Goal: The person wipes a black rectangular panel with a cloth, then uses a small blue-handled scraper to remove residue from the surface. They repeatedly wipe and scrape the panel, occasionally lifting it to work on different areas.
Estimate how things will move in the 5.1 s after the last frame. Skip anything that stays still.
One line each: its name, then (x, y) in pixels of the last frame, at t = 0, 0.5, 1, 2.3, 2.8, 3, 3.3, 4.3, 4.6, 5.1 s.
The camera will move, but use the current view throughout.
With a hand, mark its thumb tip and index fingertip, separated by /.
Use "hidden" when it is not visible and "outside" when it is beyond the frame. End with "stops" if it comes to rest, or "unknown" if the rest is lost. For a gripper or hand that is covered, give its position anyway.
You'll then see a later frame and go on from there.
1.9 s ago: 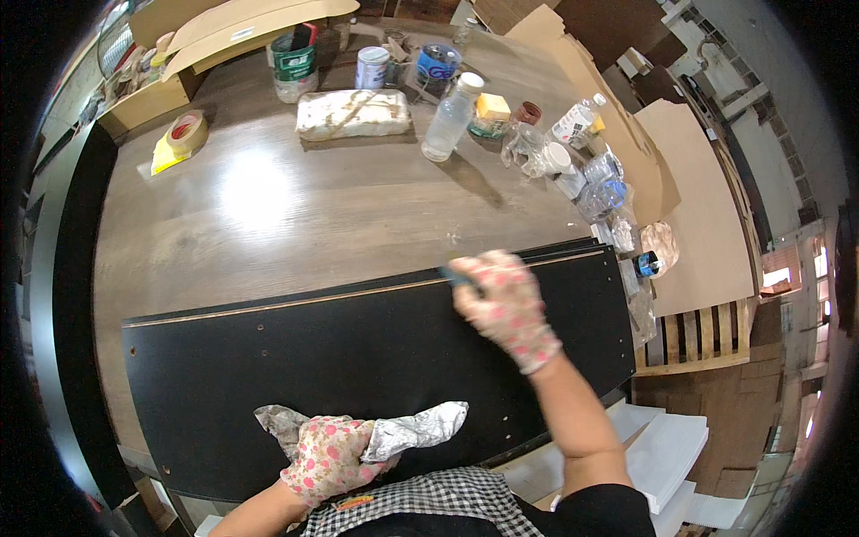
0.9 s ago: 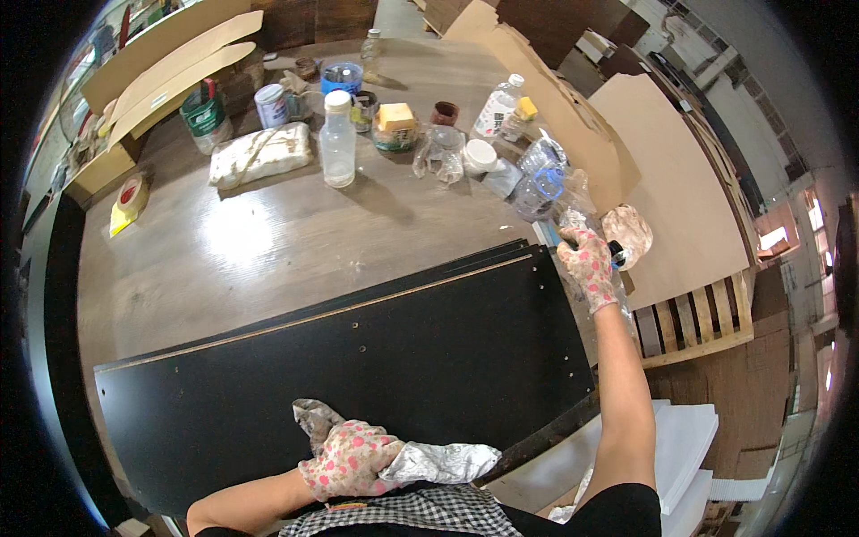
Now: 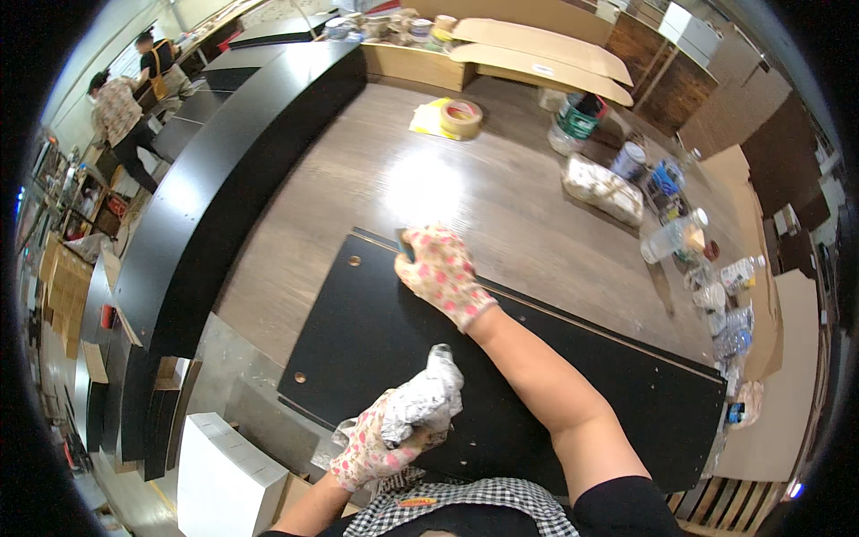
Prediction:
crumpled white-gray cloth: (413, 403) (430, 282) (543, 301) (370, 183) (651, 394) (654, 370) (654, 370) (655, 357) (704, 386) (683, 509)
small blue scraper block: (405, 246) (562, 262) (726, 413) (733, 417) (710, 437) (713, 413) (717, 372) (685, 502) (674, 502) (696, 474)
left hand: (426, 434)/(429, 399) (406, 291)/(419, 249) (534, 305)/(543, 281) (372, 201)/(370, 176) (626, 406)/(661, 380) (629, 383)/(666, 357) (630, 381)/(667, 358) (636, 367)/(663, 346) (684, 394)/(707, 382) (693, 504)/(689, 487)
right hand: (401, 257)/(411, 244) (566, 287)/(571, 262) (721, 424)/(731, 417) (728, 424)/(734, 418) (704, 451)/(715, 440) (706, 424)/(720, 413) (710, 391)/(719, 381) (678, 511)/(691, 499) (665, 515)/(679, 506) (687, 487)/(700, 477)

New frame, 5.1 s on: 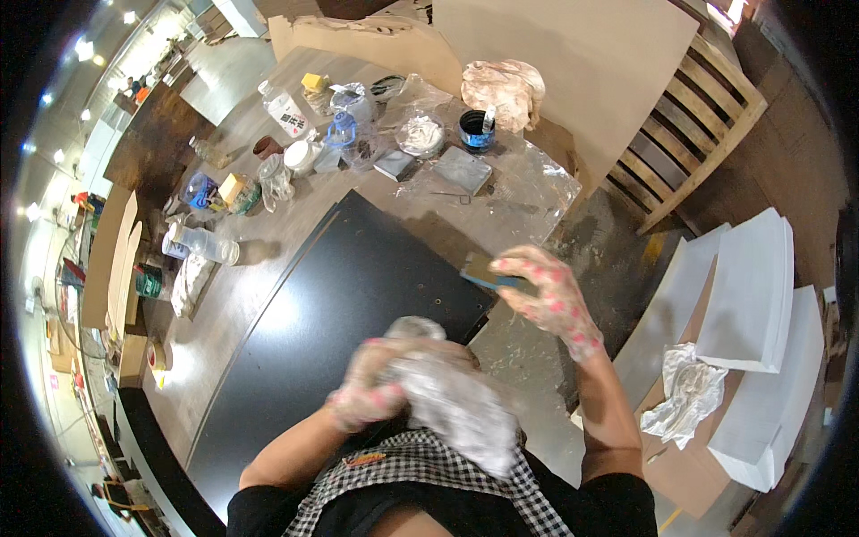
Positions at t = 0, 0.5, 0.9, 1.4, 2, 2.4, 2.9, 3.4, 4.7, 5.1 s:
crumpled white-gray cloth: (443, 396) (338, 365) (311, 366) (248, 413) (258, 409) (262, 401) (217, 438) (211, 449) (224, 449) (279, 412)
small blue scraper block: (487, 275) (517, 299) (482, 345) (415, 415) (406, 408) (374, 440) (301, 514) (280, 532) (369, 470) (473, 353)
left hand: (414, 401)/(445, 343) (301, 367)/(306, 338) (276, 378)/(284, 344) (228, 420)/(230, 394) (234, 417)/(230, 396) (240, 410)/(236, 393) (203, 445)/(196, 431) (200, 452)/(191, 437) (215, 456)/(201, 443) (266, 429)/(246, 401)
right hand: (506, 295)/(501, 266) (534, 315)/(526, 288) (489, 368)/(494, 340) (433, 423)/(434, 408) (410, 430)/(414, 412) (370, 465)/(364, 453) (317, 523)/(300, 513) outside/(270, 534) (369, 474)/(362, 468) (481, 365)/(481, 349)

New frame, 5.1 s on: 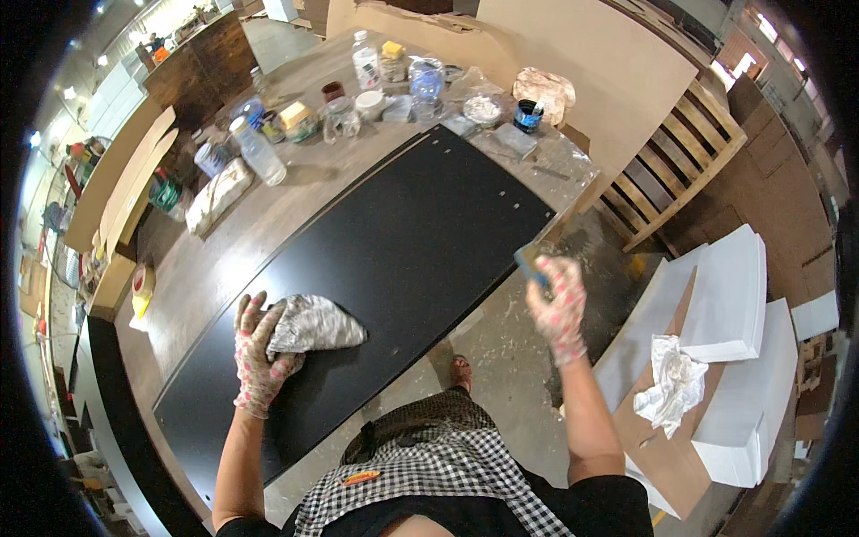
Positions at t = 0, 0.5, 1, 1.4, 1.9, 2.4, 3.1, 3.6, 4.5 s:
crumpled white-gray cloth: (311, 326) (447, 129) (430, 333) (228, 473) (180, 389) (272, 307) (315, 351) (265, 448) (194, 515)
small blue scraper block: (532, 267) (597, 290) (528, 208) (355, 250) (374, 239) (417, 203) (278, 225) (261, 280) (481, 337)
long black panel: (356, 295) (356, 295) (356, 295) (356, 295) (356, 295) (356, 295) (317, 340) (328, 350) (352, 348)
left hand: (290, 347)/(276, 307) (444, 157)/(434, 136) (432, 380)/(429, 325) (243, 503)/(224, 492) (202, 403)/(176, 387) (287, 342)/(254, 309) (370, 404)/(312, 361) (303, 468)/(261, 460) (198, 507)/(196, 503)
right hand: (534, 283)/(542, 259) (600, 303)/(610, 288) (544, 221)/(529, 204) (370, 260)/(362, 236) (379, 254)/(377, 224) (420, 213)/(416, 192) (293, 233)/(275, 201) (273, 282)/(252, 249) (502, 339)/(466, 319)

